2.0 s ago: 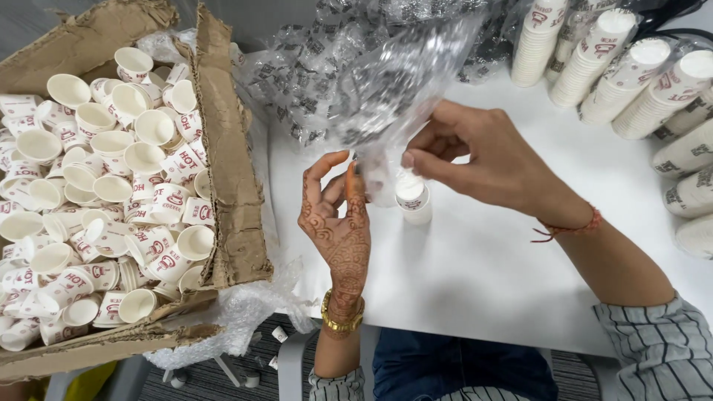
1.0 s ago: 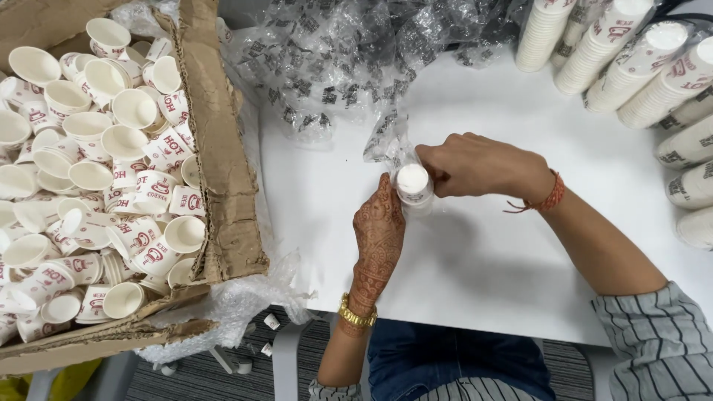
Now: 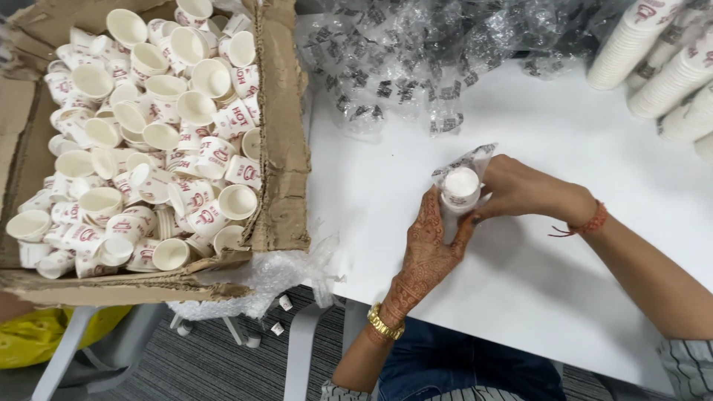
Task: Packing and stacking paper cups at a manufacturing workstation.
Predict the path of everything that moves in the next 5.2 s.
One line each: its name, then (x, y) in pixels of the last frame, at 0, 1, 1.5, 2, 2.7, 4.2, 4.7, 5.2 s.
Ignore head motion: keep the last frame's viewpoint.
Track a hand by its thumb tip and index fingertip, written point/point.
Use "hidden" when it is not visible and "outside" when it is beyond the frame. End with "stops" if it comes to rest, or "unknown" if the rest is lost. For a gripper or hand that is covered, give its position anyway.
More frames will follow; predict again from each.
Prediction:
clear plastic sleeve: (461, 184) (459, 166) (461, 188) (455, 197) (482, 217) outside outside outside
tall stack of paper cups: (458, 198) (473, 161) (466, 182) (459, 192) (495, 219) outside outside outside
left hand: (469, 218)/(438, 180) (480, 236)/(486, 229) (482, 255)/(485, 241) (459, 227)/(476, 206) (502, 259)/(509, 244) (542, 305)/(527, 257) (510, 326)/(500, 271) (208, 202)/(160, 154)
right hand: (466, 225)/(453, 189) (469, 200)/(502, 158) (486, 205)/(505, 181) (490, 248)/(483, 220) (517, 272)/(530, 244) outside outside (520, 306)/(533, 293)

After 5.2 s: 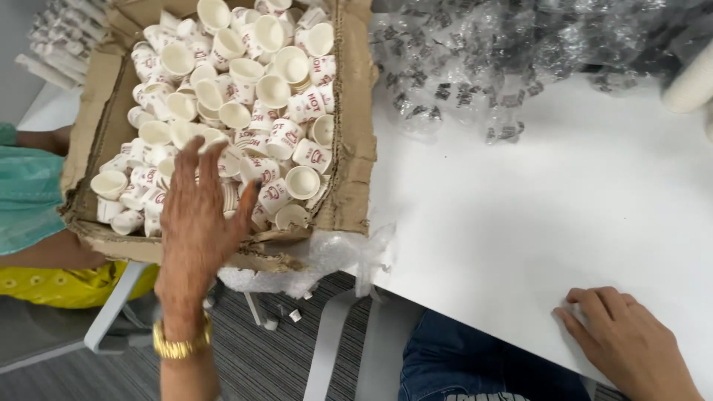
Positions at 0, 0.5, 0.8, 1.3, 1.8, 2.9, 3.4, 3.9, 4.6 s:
white printed paper cup: hidden (241, 183) (224, 172) (513, 224) (515, 216) (509, 225) stops
white printed paper cup: hidden hidden hidden (496, 201) (502, 190) (484, 186) (480, 180) (492, 186) (480, 176)
few nested paper cups: hidden hidden hidden (494, 185) (518, 165) (506, 165) (504, 153) (508, 156) (563, 123)
white printed paper cup: hidden hidden hidden (477, 163) (431, 148) stops
left hand: (265, 191)/(227, 145) (262, 193)/(233, 166) (262, 178)/(215, 152) (528, 240)/(510, 192) (528, 250)/(522, 180) (486, 189)/(481, 169) (480, 184)/(475, 165) (493, 182)/(477, 159) (482, 173)/(475, 157)
right hand: (565, 317)/(581, 305) (555, 302)/(571, 293) (558, 303)/(567, 288) (537, 243)/(540, 203) (517, 220)/(532, 196) (525, 185)/(530, 151) (514, 181)/(524, 154) (518, 177)/(526, 137) (590, 123)/(607, 92)

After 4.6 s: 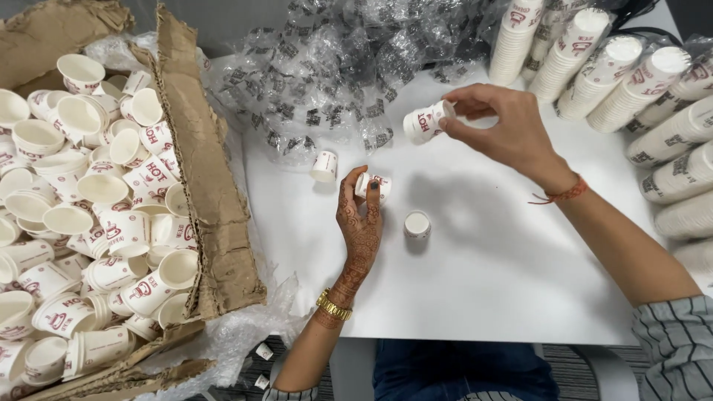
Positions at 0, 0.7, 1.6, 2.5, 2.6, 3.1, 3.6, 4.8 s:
white printed paper cup: (373, 187) (375, 195) (414, 223) (413, 222) (413, 222) hidden hidden hidden
few nested paper cups: (423, 124) (398, 136) (396, 136) (410, 156) (407, 176) (394, 224) (399, 219) hidden
white printed paper cup: (439, 116) (422, 197) hidden hidden hidden hidden hidden hidden
white printed paper cup: (325, 166) (325, 166) (325, 166) (325, 166) (325, 166) (325, 166) (339, 177) (412, 209)
left hand: (374, 183)/(365, 169) (378, 195)/(368, 177) (437, 235)/(411, 204) (431, 227)/(423, 196) (433, 230)/(410, 186) (369, 217)/(357, 182) (363, 197)/(327, 171) (417, 232)/(407, 204)
right hand: (445, 120)/(450, 89) (429, 199)/(418, 168) (400, 152)/(399, 118) (410, 180)/(399, 139) (408, 197)/(398, 155) (397, 238)/(388, 214) (401, 248)/(386, 186) (419, 238)/(402, 182)

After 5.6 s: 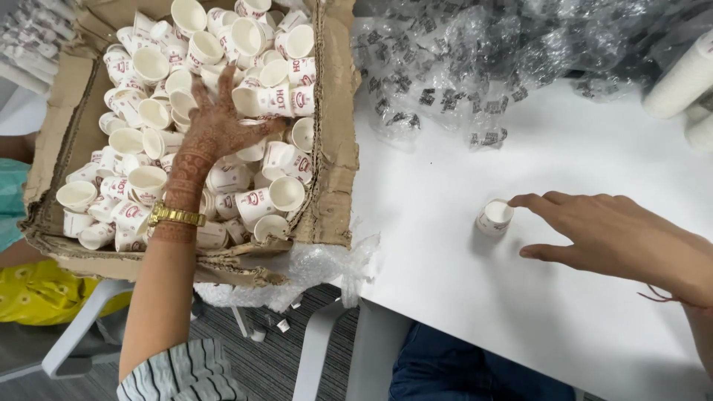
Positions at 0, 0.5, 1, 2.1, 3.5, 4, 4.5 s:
handful of nested paper cups: hidden (237, 104) (209, 59) (451, 166) (455, 177) (440, 169) (452, 176)
white printed paper cup: hidden hidden hidden (478, 163) (510, 181) (517, 220) (508, 220)
white printed paper cup: hidden hidden hidden hidden hidden (486, 168) (506, 176)
left hand: (278, 130)/(225, 62) (266, 119)/(232, 86) (243, 77)/(198, 43) (464, 175)/(445, 154) (454, 175)/(462, 167) (435, 167)/(442, 159) (452, 175)/(458, 159)
right hand: (526, 252)/(528, 201) (536, 252)/(535, 209) (541, 253)/(540, 208) (473, 336)/(469, 307) (502, 198)/(522, 160) (504, 238)/(513, 208) (498, 192)/(514, 158)

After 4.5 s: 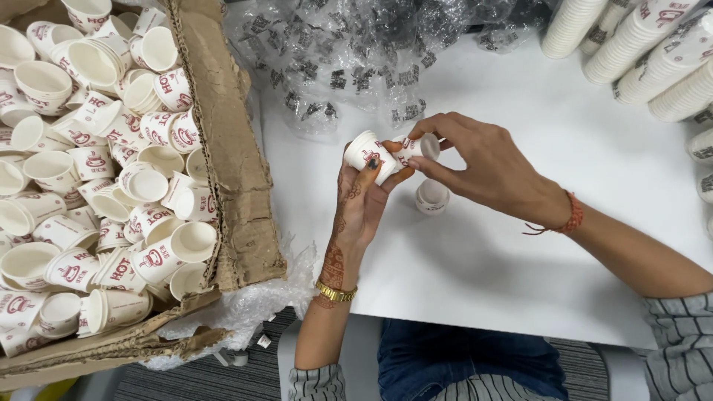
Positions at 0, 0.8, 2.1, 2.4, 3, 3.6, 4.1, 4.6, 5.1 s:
handful of nested paper cups: (370, 157) (370, 161) (426, 192) (428, 192) (435, 166) (376, 167) (441, 195) (420, 210) (420, 210)
white printed paper cup: (420, 149) (435, 201) hidden hidden hidden hidden hidden hidden hidden
white printed paper cup: hidden hidden (480, 123) (481, 154) (461, 167) (441, 160) (468, 151) (431, 203) (426, 201)
left hand: (369, 157)/(372, 138) (365, 162)/(377, 141) (431, 214)/(428, 176) (431, 214)/(426, 178) (449, 217)/(428, 168) (394, 181)/(373, 152) (456, 212)/(428, 163) (401, 326)/(376, 251) (209, 255)/(132, 173)
right hand: (416, 167)/(424, 127) (422, 186)/(435, 134) (471, 149)/(507, 82) (470, 180)/(482, 129) (459, 205)/(455, 150) (449, 198)/(444, 140) (459, 175)/(470, 119) (441, 228)/(445, 199) (431, 226)/(427, 187)

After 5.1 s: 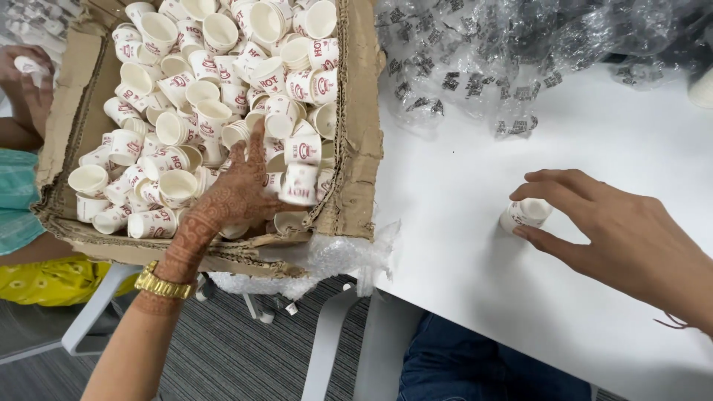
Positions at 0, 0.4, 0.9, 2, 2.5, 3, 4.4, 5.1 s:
white printed paper cup: (529, 213) (529, 213) (525, 202) (561, 194) (536, 218) (543, 218) hidden hidden
small bunch of paper cups: hidden hidden (249, 129) (451, 167) (461, 170) (477, 190) (461, 182) (531, 234)
left hand: (299, 208)/(258, 120) (289, 195)/(280, 138) (284, 156)/(261, 115) (474, 160)/(464, 160) (456, 164)/(461, 158) (477, 192)/(474, 165) (492, 199)/(467, 163) (540, 264)/(526, 208)
right hand: (523, 237)/(527, 199) (519, 235)/(512, 191) (527, 225)/(523, 187) (545, 216)/(578, 162) (528, 232)/(536, 197) (506, 233)/(521, 172) (536, 237)/(537, 198) (539, 264)/(532, 209)

